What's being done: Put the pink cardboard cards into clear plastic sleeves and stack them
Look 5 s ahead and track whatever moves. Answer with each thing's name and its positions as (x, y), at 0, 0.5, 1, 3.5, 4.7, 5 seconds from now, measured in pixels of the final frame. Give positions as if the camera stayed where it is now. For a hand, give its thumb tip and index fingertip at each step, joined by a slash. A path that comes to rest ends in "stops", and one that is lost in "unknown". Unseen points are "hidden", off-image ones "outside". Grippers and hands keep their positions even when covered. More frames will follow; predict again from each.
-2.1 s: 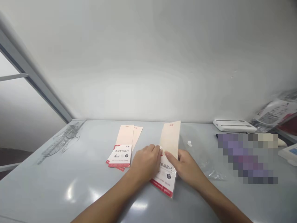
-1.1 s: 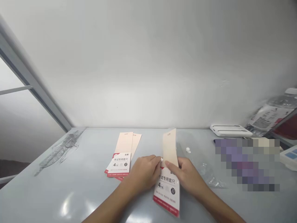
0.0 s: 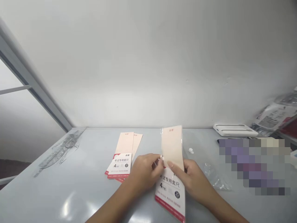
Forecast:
pink card in clear plastic sleeve: (172, 170) (171, 162) (174, 157) hidden hidden hidden
clear plastic sleeve: (202, 158) (202, 158) (202, 158) (202, 158) (210, 160) (210, 159)
left hand: (160, 160)/(161, 170) (153, 151)/(153, 142) (160, 153)/(163, 158) (128, 152)/(118, 147) (128, 147)/(119, 144) (127, 147)/(118, 144)
right hand: (168, 163)/(167, 173) (172, 158)/(163, 157) (176, 148)/(168, 149) unknown

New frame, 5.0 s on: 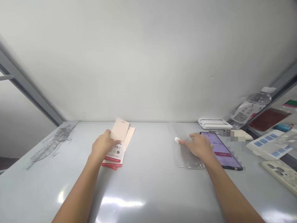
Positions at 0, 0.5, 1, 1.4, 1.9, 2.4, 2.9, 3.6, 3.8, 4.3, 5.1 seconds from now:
pink cardboard card: (116, 140) (117, 140) (150, 154) (149, 153) (151, 152) (150, 145) (148, 143) (146, 140) (148, 139) (146, 138) (154, 148)
clear plastic sleeve: (188, 146) (188, 148) (176, 149) (173, 146) (175, 143) (171, 154) (163, 149) (162, 147) (163, 147) (162, 145) (158, 150)
left hand: (120, 140)/(112, 137) (120, 140)/(112, 136) (148, 146)/(148, 135) (149, 147)/(147, 135) (148, 143)/(149, 132) (145, 141)/(145, 130) (143, 140)/(143, 129) (140, 138)/(141, 128) (140, 139)/(141, 128) (140, 138)/(140, 128) (150, 145)/(151, 146)
right hand: (180, 138)/(190, 138) (178, 141)/(186, 141) (178, 135)/(178, 127) (172, 138)/(171, 128) (182, 129)/(170, 125) (173, 133)/(161, 136) (163, 141)/(155, 143) (161, 144)/(152, 150) (161, 144)/(152, 152) (159, 146)/(152, 150) (157, 150)/(151, 149)

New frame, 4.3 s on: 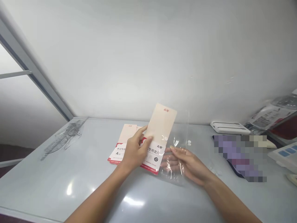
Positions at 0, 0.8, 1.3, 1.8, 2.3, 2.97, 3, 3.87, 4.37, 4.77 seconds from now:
pink cardboard card: (157, 138) (166, 149) (168, 154) (168, 158) (171, 151) (163, 153) (163, 152) (156, 152) stops
pink cardboard card: (123, 142) (123, 142) (123, 142) (123, 142) (123, 142) (123, 142) (123, 142) (122, 138) (139, 135) (143, 137)
clear plastic sleeve: (175, 147) (170, 152) (169, 155) (168, 158) (171, 151) (163, 153) (163, 152) (156, 152) stops
left hand: (152, 138)/(150, 127) (161, 145)/(162, 147) (162, 145)/(163, 148) (162, 146)/(156, 154) (161, 143)/(165, 151) (160, 147)/(154, 157) (159, 147)/(152, 157) (129, 138)/(119, 134) (141, 132)/(140, 132) (144, 134)/(141, 134)
right hand: (170, 147)/(162, 150) (169, 151)/(161, 149) (168, 150)/(160, 151) (167, 153)/(160, 153) (172, 147)/(166, 148) (167, 150)/(163, 152) (167, 150)/(165, 151) (193, 144)/(202, 141) (206, 138)/(206, 133) (203, 138)/(200, 134)

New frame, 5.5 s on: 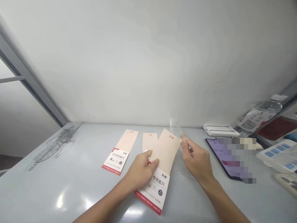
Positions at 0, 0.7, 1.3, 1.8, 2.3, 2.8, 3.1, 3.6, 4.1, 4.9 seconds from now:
pink cardboard card: (160, 170) (151, 160) (150, 163) (149, 158) (152, 156) (154, 153) (156, 150) (152, 150) (150, 148) (151, 147)
clear plastic sleeve: (181, 151) (176, 149) (180, 144) (175, 147) (176, 150) (172, 155) (171, 155) (169, 158) (167, 154) (165, 151)
left hand: (161, 159)/(160, 163) (153, 150)/(154, 154) (152, 154)/(152, 157) (151, 148)/(151, 146) (154, 150)/(153, 144) (152, 148)/(150, 137) (151, 147)/(149, 135) (148, 144)/(146, 136) (148, 145)/(143, 134) (152, 145)/(152, 141)
right hand: (184, 142)/(181, 135) (183, 141)/(176, 138) (191, 136)/(184, 135) (183, 139)/(175, 138) (183, 138)/(177, 145) (172, 144)/(165, 144) (169, 145)/(163, 149) (167, 148)/(162, 152) (166, 150)/(161, 149) (166, 149)/(162, 147)

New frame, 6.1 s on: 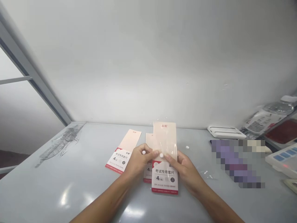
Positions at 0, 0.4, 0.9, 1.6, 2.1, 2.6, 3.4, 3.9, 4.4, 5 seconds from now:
pink cardboard card: (165, 158) (167, 155) (165, 161) (164, 163) (167, 174) stops
pink cardboard card: (124, 151) (124, 151) (124, 151) (124, 151) (124, 151) (125, 154) (169, 167) (169, 161) (166, 162) (160, 161)
clear plastic sleeve: (165, 157) (166, 155) (165, 161) (164, 163) (167, 174) stops
clear plastic sleeve: (198, 154) (198, 154) (198, 154) (198, 154) (198, 154) (195, 157) (189, 152) (188, 149) (189, 148) (191, 151)
left hand: (158, 151)/(152, 155) (150, 139)/(162, 148) (161, 152)/(161, 160) (162, 152)/(160, 160) (146, 144)/(141, 140) (133, 150)/(120, 146) (158, 150)/(152, 136) (158, 154)/(151, 137) (160, 163)/(156, 142) (155, 146)/(149, 132)
right hand: (168, 153)/(161, 150) (171, 150)/(164, 148) (167, 154)/(163, 154) (167, 156)/(162, 157) (178, 149)/(178, 152) (177, 150)/(177, 155) (186, 143)/(184, 136) (185, 146)/(184, 135) (188, 148)/(184, 134) (202, 140)/(185, 134)

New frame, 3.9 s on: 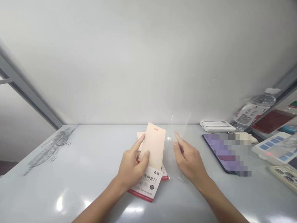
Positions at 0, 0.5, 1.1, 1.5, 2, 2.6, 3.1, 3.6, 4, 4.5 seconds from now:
pink cardboard card: (150, 162) (147, 162) (137, 163) (135, 158) (131, 157) (133, 154) (134, 162) (131, 162) (131, 165) (136, 155)
clear plastic sleeve: (178, 146) (177, 145) (179, 148) (170, 156) (165, 160) (158, 150) (162, 163) (160, 160) (158, 159) (157, 154)
left hand: (149, 153)/(143, 136) (151, 162)/(148, 140) (145, 145)/(141, 132) (141, 143)/(136, 130) (139, 142)/(137, 128) (137, 141)/(135, 131) (137, 144)/(134, 133) (135, 145)/(131, 134) (135, 145)/(131, 133) (140, 147)/(140, 142)
right hand: (176, 143)/(175, 131) (179, 145)/(175, 131) (191, 136)/(175, 131) (174, 142)/(160, 139) (170, 143)/(158, 146) (167, 141)/(155, 144) (165, 147)/(152, 147) (160, 156)/(153, 155) (158, 156)/(151, 155) (160, 154)/(153, 154)

